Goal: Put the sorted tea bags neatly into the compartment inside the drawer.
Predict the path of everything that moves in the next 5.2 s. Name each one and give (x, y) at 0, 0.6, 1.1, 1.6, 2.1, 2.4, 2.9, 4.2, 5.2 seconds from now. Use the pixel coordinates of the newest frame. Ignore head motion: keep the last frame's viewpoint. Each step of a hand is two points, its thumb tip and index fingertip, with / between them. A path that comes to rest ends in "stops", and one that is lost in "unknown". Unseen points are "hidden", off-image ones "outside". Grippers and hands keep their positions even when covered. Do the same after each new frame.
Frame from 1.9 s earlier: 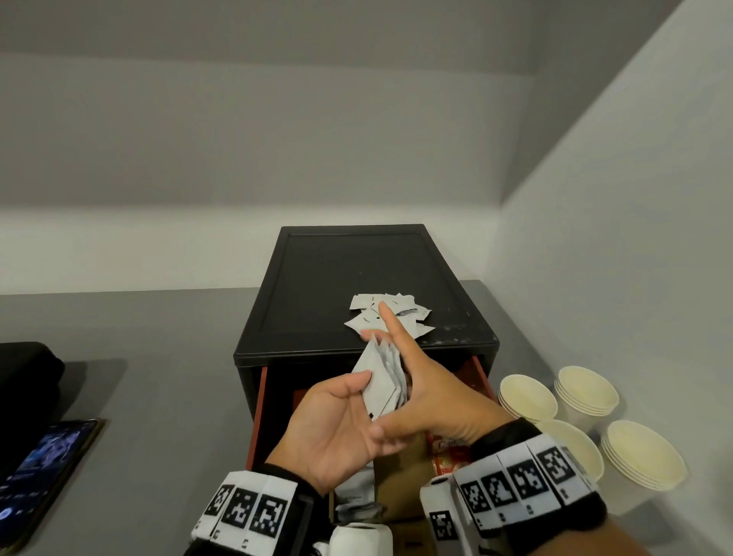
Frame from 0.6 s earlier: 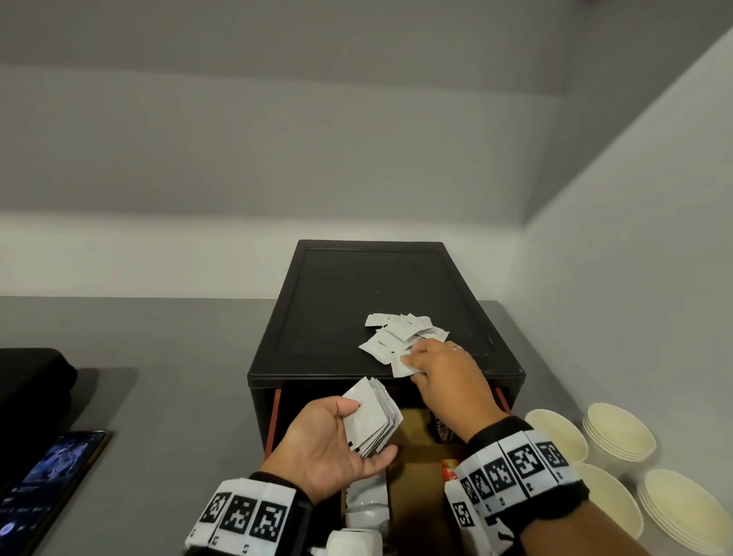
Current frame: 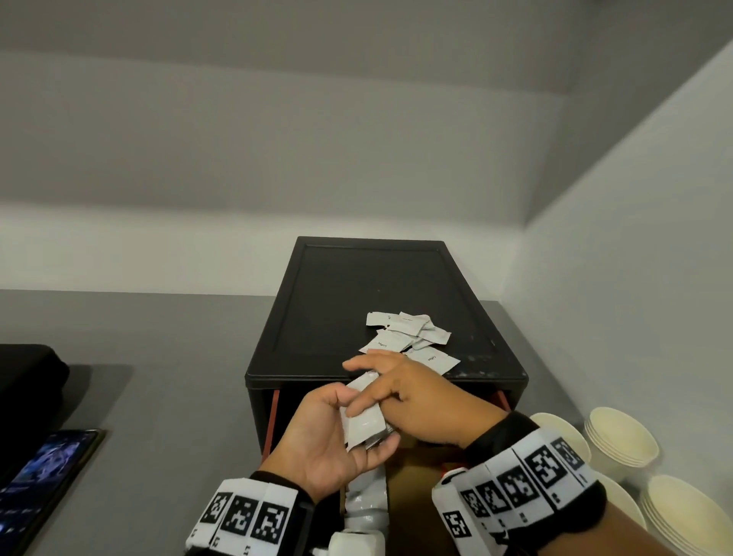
stack of white tea bags: (364, 415) (357, 411) (355, 421) (348, 421) (356, 420) (355, 424) (349, 418) (349, 422) (356, 434)
small bunch of white tea bags: (407, 328) (407, 328) (407, 328) (407, 328) (407, 328) (407, 328) (389, 326) (411, 336) (411, 336)
left hand: (369, 395)/(395, 386) (354, 401)/(373, 394) (351, 412)/(366, 404) (349, 383)/(371, 390) (343, 370)/(370, 393) (321, 363)/(383, 388) (350, 391)/(365, 395) (349, 385)/(375, 395) (374, 418)/(376, 409)
right hand: (371, 398)/(341, 408) (391, 349)/(370, 345) (364, 367)/(362, 358) (356, 385)/(352, 397) (436, 368)/(420, 353) (389, 392)/(373, 375) (376, 353)/(387, 314) (352, 398)/(360, 407) (417, 375)/(421, 352)

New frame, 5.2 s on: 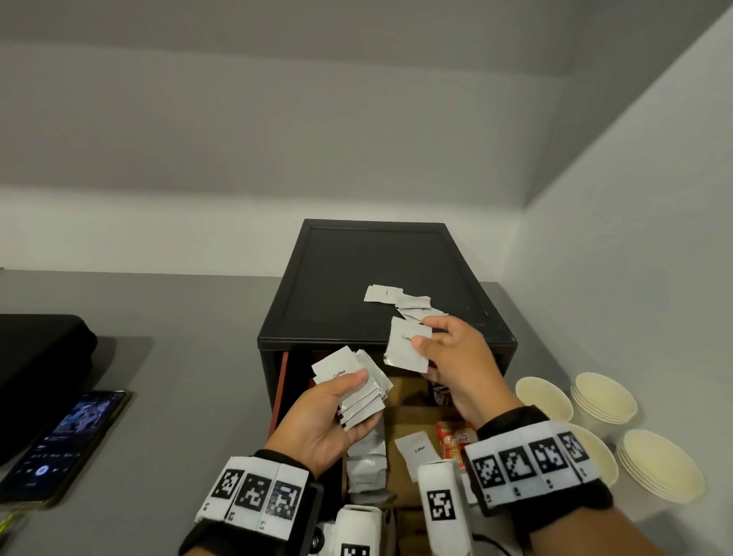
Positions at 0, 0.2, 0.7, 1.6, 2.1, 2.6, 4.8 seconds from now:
stack of white tea bags: (356, 386) (373, 395) (364, 391) (376, 404) (386, 417) (387, 403) (365, 376)
left hand: (372, 372)/(375, 367) (378, 363)/(394, 371) (377, 371)/(382, 369) (380, 362)/(399, 385) (384, 370)/(405, 407) (370, 356)/(413, 385) (354, 363)/(351, 366)
right hand: (411, 336)/(415, 317) (379, 366)/(387, 357) (405, 450)/(403, 438) (361, 369)/(365, 374) (374, 411)/(371, 390) (374, 404)/(369, 385) (360, 400)/(364, 400)

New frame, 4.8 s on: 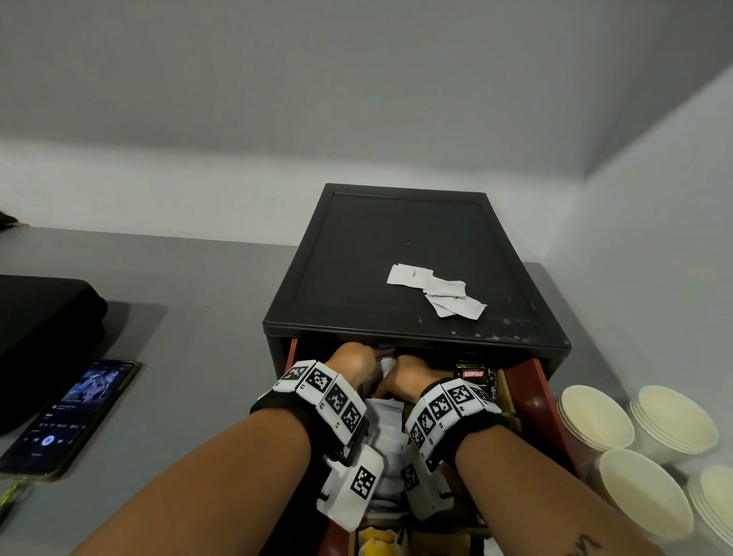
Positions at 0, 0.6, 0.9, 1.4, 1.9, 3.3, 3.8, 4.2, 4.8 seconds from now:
small bunch of white tea bags: (438, 290) (438, 290) (438, 290) (438, 290) (438, 290) (420, 287) (470, 318) (473, 347) (431, 411)
left hand: (372, 350)/(369, 352) (370, 356)/(365, 354) (372, 357)/(368, 358) (369, 366)/(363, 360) (354, 378)/(356, 376) (416, 295)/(416, 281) (413, 324)/(419, 303) (416, 293)/(412, 310) (449, 450)/(418, 417)
right hand: (377, 391)/(382, 391) (363, 393)/(378, 381) (371, 395)/(378, 381) (377, 375)/(398, 368) (421, 429)/(421, 440) (442, 325)/(417, 305) (484, 314)/(481, 301) (488, 336)/(483, 330) (424, 365)/(410, 387)

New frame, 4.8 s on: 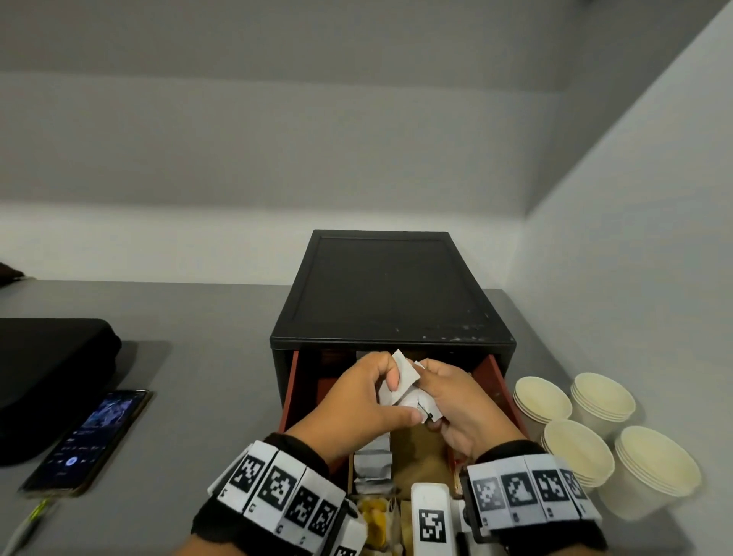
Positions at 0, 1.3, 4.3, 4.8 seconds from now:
small bunch of white tea bags: (408, 390) (374, 392) (373, 376) (371, 378)
left hand: (422, 412)/(397, 389) (374, 356)/(370, 334) (351, 370)/(347, 377) (363, 376)/(358, 378)
right hand: (401, 356)/(391, 374) (386, 382)/(370, 379) (395, 373)/(397, 385) (379, 383)/(377, 379)

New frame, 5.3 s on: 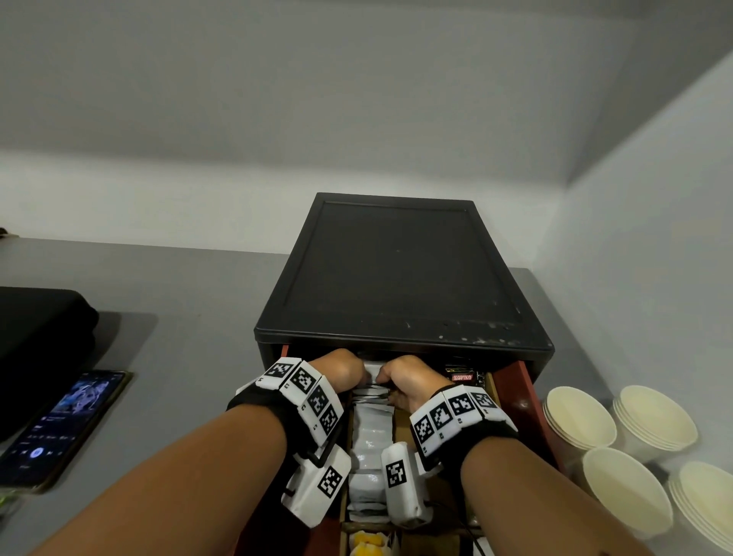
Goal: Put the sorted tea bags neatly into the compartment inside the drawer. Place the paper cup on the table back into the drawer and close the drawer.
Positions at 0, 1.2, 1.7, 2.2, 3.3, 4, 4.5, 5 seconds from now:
small bunch of white tea bags: (372, 373) (373, 348) stops
stack of paper cups: (700, 510) (700, 510) (700, 510) (700, 510) outside (623, 361) (478, 378) (232, 306)
stack of paper cups: (623, 496) (623, 496) (623, 496) (623, 496) (623, 496) (623, 496) (641, 480) (418, 367)
left hand: (362, 374)/(357, 374) (387, 379)/(369, 392) (377, 410)/(367, 426) (562, 431)/(568, 434) outside/(692, 410) outside/(631, 269) (572, 392)/(496, 293) (289, 299)/(275, 227)
right hand: (376, 384)/(374, 381) (370, 417)/(368, 437) (394, 420)/(394, 410) outside (726, 517)/outside (636, 529)/(678, 471) (592, 515)/(624, 440) (399, 408)/(395, 339)

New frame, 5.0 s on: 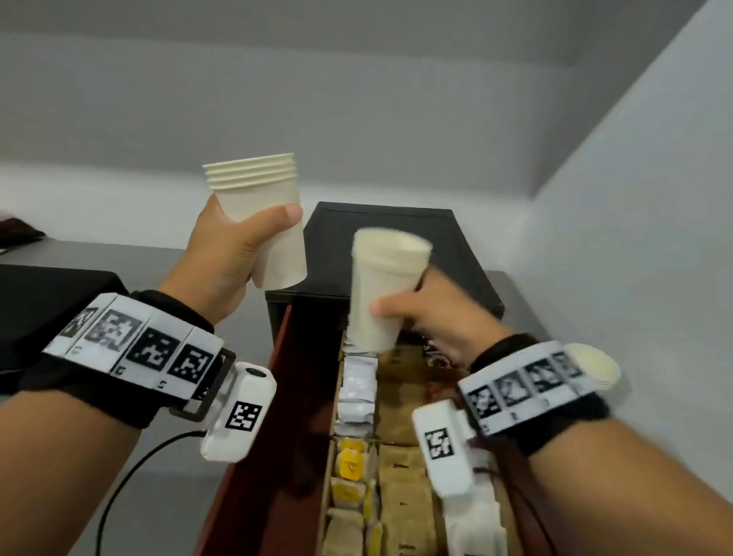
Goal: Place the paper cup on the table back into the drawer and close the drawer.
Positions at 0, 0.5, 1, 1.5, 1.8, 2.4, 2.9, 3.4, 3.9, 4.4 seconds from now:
stack of paper cups: (260, 221) (223, 242) (226, 247) (266, 269) (272, 270) (297, 300) (304, 366) (304, 373) (302, 368) hidden
stack of paper cups: (384, 289) (314, 353) (315, 335) (318, 335) (321, 333) (317, 328) stops
left hand: (296, 210)/(288, 180) (261, 238)/(260, 210) (261, 247)/(260, 221) (298, 269)/(296, 245) (305, 274)/(302, 245) (314, 302)/(323, 273) (273, 396)/(283, 339) (263, 409)/(304, 348) (285, 360)/(277, 301) (445, 265)/(436, 238)
right hand: (369, 314)/(369, 272) (288, 372)/(318, 337) (308, 355)/(329, 328) (309, 360)/(329, 333) (324, 343)/(334, 332) (300, 322)/(302, 276) (295, 392)/(298, 341) (300, 403)/(311, 357) (329, 382)/(327, 363) (554, 326)/(552, 305)

